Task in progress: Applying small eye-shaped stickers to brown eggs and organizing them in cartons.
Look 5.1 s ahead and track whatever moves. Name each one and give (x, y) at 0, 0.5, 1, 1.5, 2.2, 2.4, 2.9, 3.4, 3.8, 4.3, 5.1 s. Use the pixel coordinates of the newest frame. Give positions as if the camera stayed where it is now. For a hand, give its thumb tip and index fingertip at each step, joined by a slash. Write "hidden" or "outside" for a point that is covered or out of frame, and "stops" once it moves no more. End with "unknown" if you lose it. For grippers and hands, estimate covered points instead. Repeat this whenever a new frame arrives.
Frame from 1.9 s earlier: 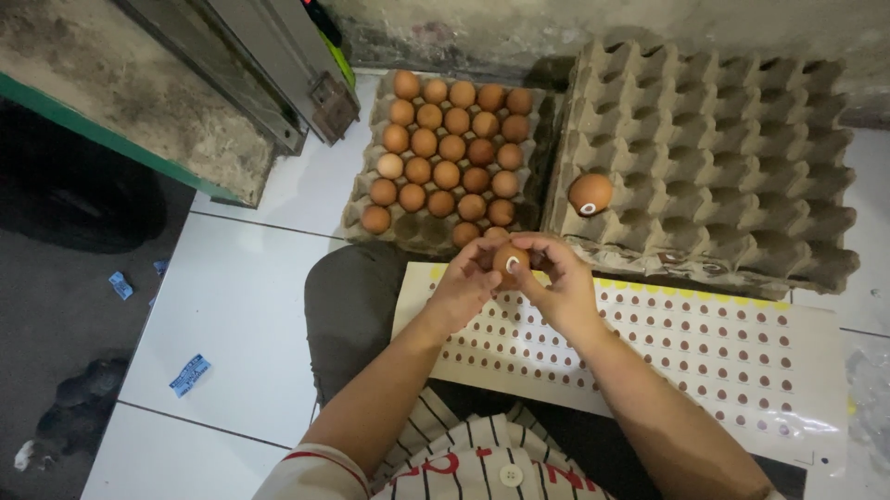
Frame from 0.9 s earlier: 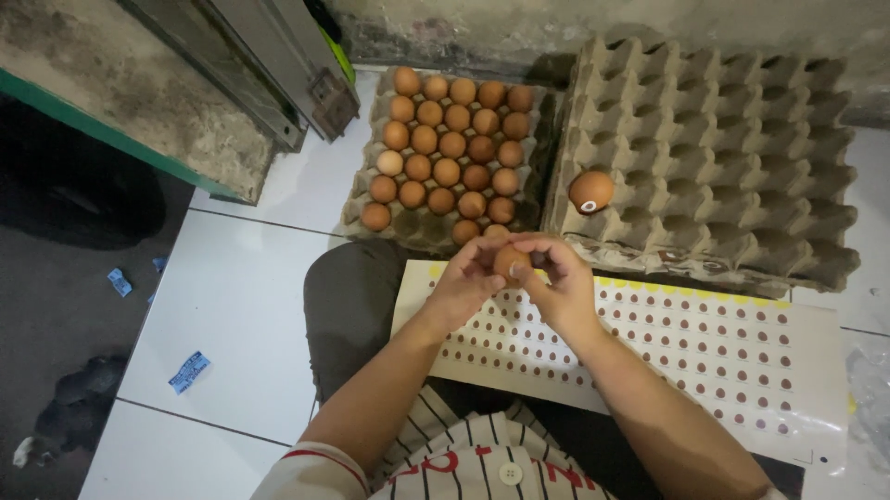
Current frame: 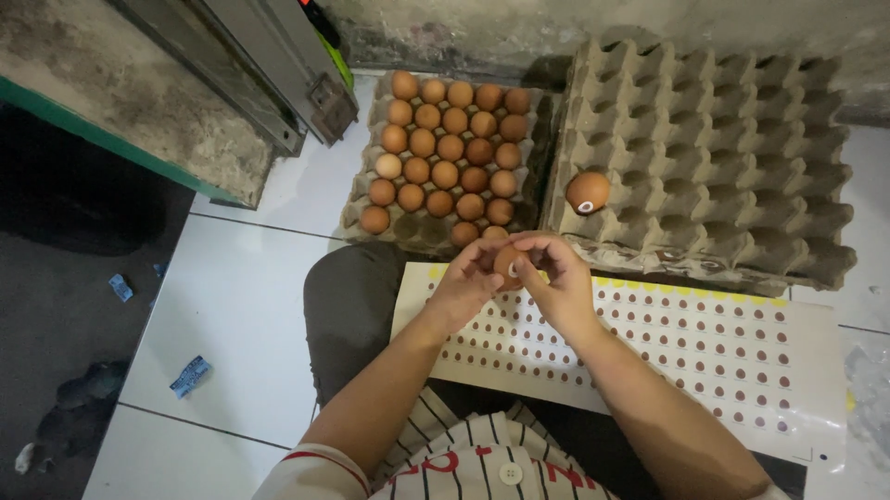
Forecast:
brown egg: (509, 264) (510, 260) (510, 259) (511, 254) (510, 246) (512, 249) (520, 261) stops
left hand: (510, 277)/(509, 240) (503, 273)/(501, 240) (505, 274)/(503, 235) (512, 280)/(505, 232) (513, 273)/(501, 224) (513, 275)/(503, 229) (528, 290)/(515, 249) (519, 283)/(506, 243) stops
right hand: (512, 261)/(514, 250) (508, 266)/(513, 246) (513, 268)/(516, 244) (513, 263)/(516, 237) (523, 261)/(520, 223) (522, 263)/(517, 227) (527, 255)/(521, 239) (522, 258)/(517, 233) (518, 265)/(518, 230) (520, 268)/(518, 232) (523, 261)/(521, 238)

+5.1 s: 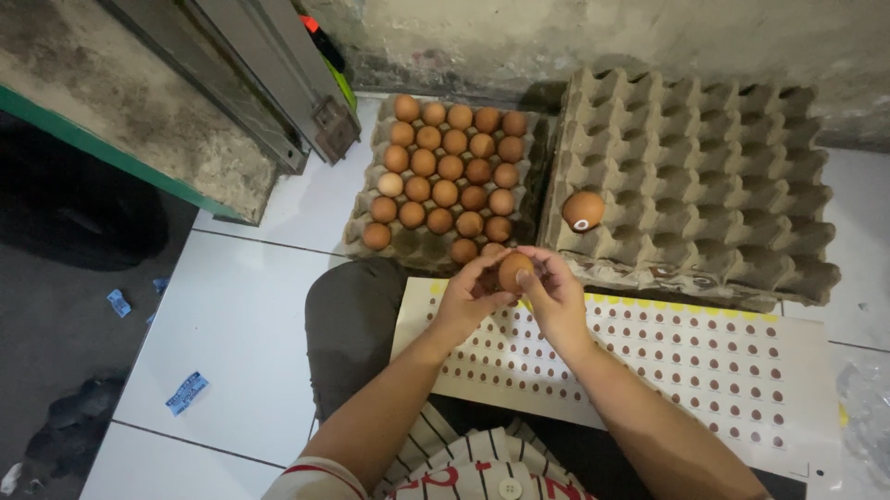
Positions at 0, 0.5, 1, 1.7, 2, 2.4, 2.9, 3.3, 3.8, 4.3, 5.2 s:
brown egg: (516, 271) (513, 271) (511, 269) (512, 269) (512, 269) (513, 271) (517, 275) (512, 270) (510, 266) (628, 210) (617, 215)
left hand: (517, 298)/(504, 261) (515, 297)/(503, 261) (514, 294)/(505, 256) (511, 292)/(500, 254) (513, 296)/(502, 254) (515, 296)/(504, 251) (518, 303)/(509, 257) (516, 298)/(504, 257) (510, 292)/(501, 247) (529, 296)/(539, 278) (522, 296)/(523, 281)
right hand: (520, 275)/(518, 252) (521, 271)/(517, 251) (517, 276)/(518, 248) (514, 282)/(514, 247) (519, 279)/(515, 248) (518, 279)/(517, 250) (518, 272)/(517, 257) (519, 272)/(517, 250) (513, 283)/(516, 245) (616, 225)/(650, 190) (626, 233)/(629, 197)

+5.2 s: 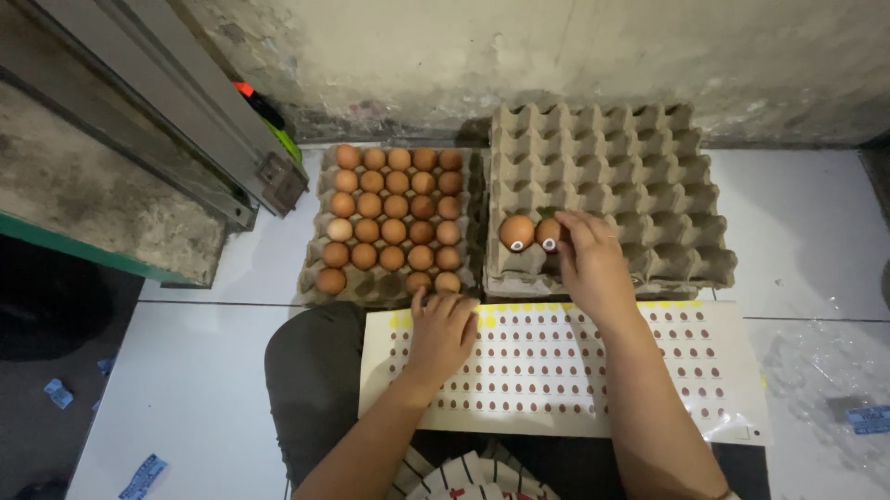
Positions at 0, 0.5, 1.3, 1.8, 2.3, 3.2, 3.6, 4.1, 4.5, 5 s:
brown egg: (419, 283) (419, 283) (419, 283) (419, 283) (419, 283) (421, 285) (420, 282) (466, 267) (492, 265) (495, 273)
small eye-shaped sticker: hidden hidden hidden hidden hidden hidden hidden (531, 277) (529, 257) (507, 280)
left hand: (478, 317)/(478, 303) (490, 319)/(484, 300) (492, 324)/(498, 289) (491, 318)/(494, 288) (490, 319)/(492, 287) (417, 301)/(425, 270) (424, 295)/(421, 266) (451, 264)/(462, 240) (471, 256)/(491, 237) (477, 275)/(488, 250)
right hand: (560, 248)/(557, 216) (519, 300)/(504, 287) (509, 331)/(502, 312) (505, 328)/(501, 319) (506, 327)/(505, 325) (511, 333)/(507, 296) (508, 329)/(504, 288) (547, 295)/(539, 281) (540, 251)/(535, 255) (512, 274)/(510, 277)

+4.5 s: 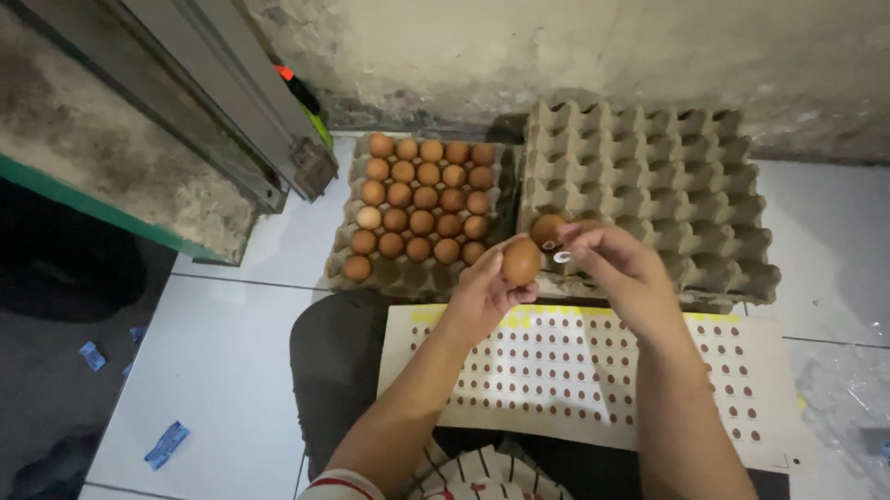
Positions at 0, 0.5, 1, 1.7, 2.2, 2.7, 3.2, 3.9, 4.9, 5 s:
small eye-shaped sticker: (562, 257) (537, 279) (531, 279) (528, 280) (529, 279) (530, 279) (525, 281) (521, 282) (514, 268) (514, 268)
left hand: (500, 252)/(520, 233) (504, 272)/(516, 247) (507, 277)/(515, 252) (508, 278)/(515, 254) (506, 278)/(514, 254) (512, 282)/(515, 254) (524, 294)/(513, 255) (521, 290)/(511, 256) (518, 293)/(498, 248) (518, 294)/(498, 247)
right hand: (574, 250)/(568, 254) (542, 272)/(540, 276) (538, 276)/(536, 278) (533, 275)/(535, 274) (539, 269)/(535, 272) (542, 266)/(535, 273) (541, 265)/(533, 277) (539, 267)/(528, 277) (520, 279)/(520, 261) (520, 278)/(520, 263)

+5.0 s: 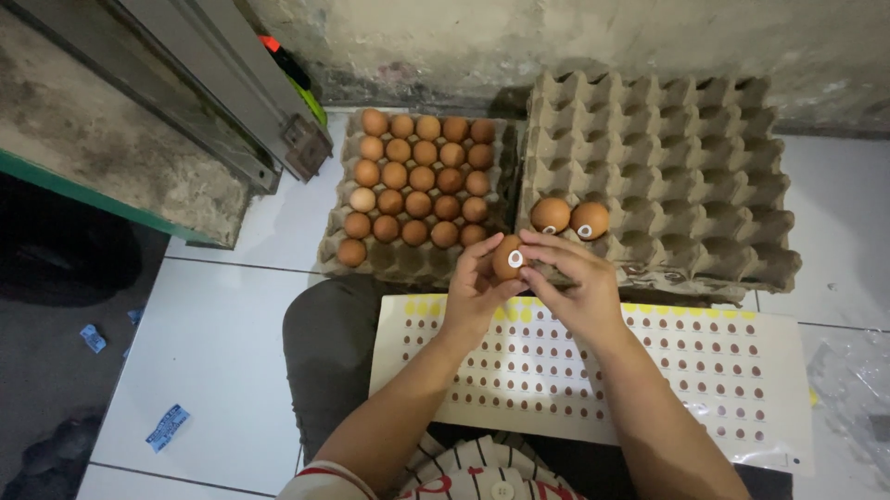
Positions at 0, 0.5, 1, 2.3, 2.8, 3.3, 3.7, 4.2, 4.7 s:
brown egg: (509, 257) (509, 257) (514, 263) (517, 267) (519, 272) (515, 269) (513, 267) (520, 274) (516, 268)
small eye-shaped sticker: (515, 258) (516, 260) (518, 265) (522, 270) (526, 276) (519, 271) (517, 270) (528, 278) (520, 270)
left hand: (519, 285)/(498, 235) (518, 286)/(496, 236) (524, 295)/(499, 241) (528, 301)/(503, 251) (530, 308)/(509, 255) (529, 301)/(505, 249) (525, 298)/(501, 247) (532, 309)/(510, 256) (523, 300)/(499, 249)
right hand: (520, 270)/(521, 254) (525, 270)/(524, 232) (517, 276)/(510, 228) (521, 270)/(509, 236) (525, 259)/(511, 244) (517, 267)/(505, 238) stops

